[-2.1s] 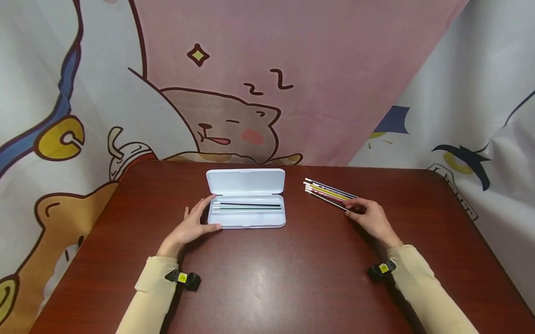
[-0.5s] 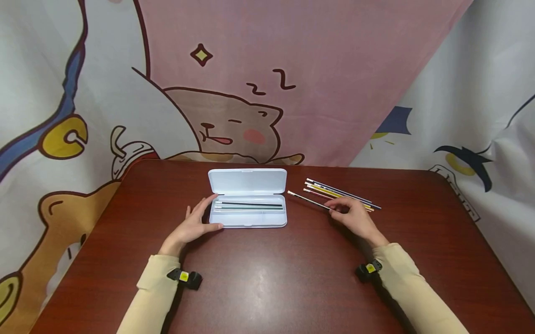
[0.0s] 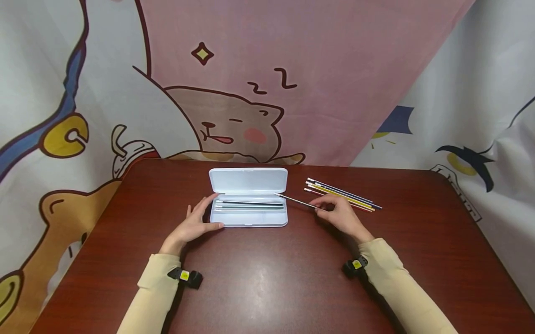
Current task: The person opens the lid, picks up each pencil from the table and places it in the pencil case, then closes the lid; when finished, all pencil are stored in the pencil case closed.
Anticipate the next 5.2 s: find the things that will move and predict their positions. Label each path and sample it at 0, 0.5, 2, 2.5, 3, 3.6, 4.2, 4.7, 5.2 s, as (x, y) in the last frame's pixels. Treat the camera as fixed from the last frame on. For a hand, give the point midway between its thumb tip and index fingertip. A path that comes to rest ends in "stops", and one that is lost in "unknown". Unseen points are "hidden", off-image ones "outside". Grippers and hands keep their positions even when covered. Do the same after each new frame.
dark green striped pencil: (303, 203) (285, 204) (249, 205) stops
right hand: (319, 208) (301, 207) (263, 207) (271, 205) (285, 206) (311, 206) (337, 203) (351, 202) (352, 207)

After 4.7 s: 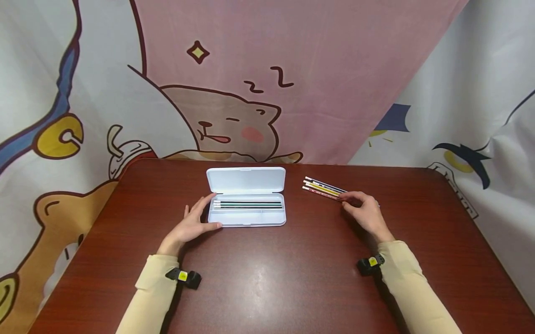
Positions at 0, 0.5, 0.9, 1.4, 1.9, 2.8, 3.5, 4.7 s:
red patterned pencil: (336, 199) (336, 201) (335, 202) (333, 203) (327, 202) (315, 201) (303, 201) (256, 200)
right hand: (349, 201) (350, 206) (349, 206) (348, 207) (342, 205) (330, 204) (321, 206) (274, 202)

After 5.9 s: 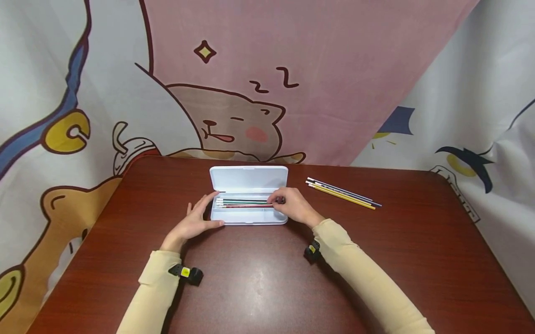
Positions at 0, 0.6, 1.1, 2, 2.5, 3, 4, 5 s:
right hand: (276, 205) (276, 205) (298, 205) (337, 201) (359, 199) (369, 204) (366, 208) (363, 201)

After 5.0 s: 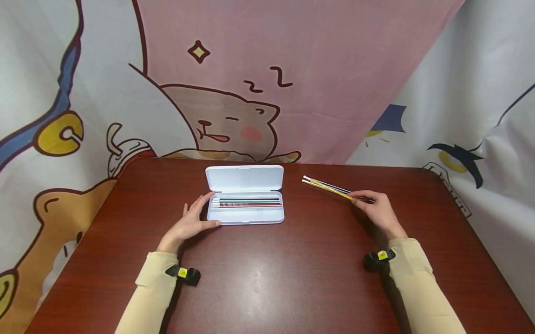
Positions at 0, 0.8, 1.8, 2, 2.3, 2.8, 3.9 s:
yellow pencil: (336, 192) (319, 195) (282, 197) (274, 198) (259, 199) (247, 202) (247, 206)
right hand: (358, 198) (339, 198) (303, 199) (295, 200) (284, 199) (271, 202) (272, 201)

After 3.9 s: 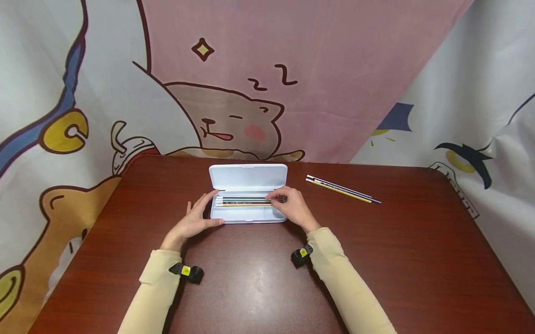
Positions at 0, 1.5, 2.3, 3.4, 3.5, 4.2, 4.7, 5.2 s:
yellow pencil: (339, 191) (339, 191) (339, 191) (338, 197) (338, 197) (331, 198) (312, 202) (292, 203)
right hand: (276, 200) (347, 194) (362, 195) (358, 201) (359, 200) (355, 202) (334, 204) (313, 204)

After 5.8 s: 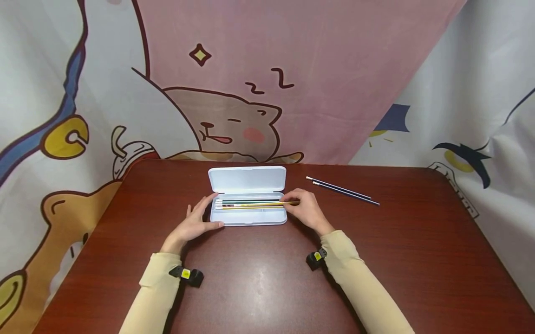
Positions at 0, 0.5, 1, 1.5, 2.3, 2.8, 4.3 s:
yellow pencil: (264, 204) (248, 205) stops
right hand: (288, 204) (274, 204) (273, 203) (267, 203) (297, 200) (321, 197) (368, 202)

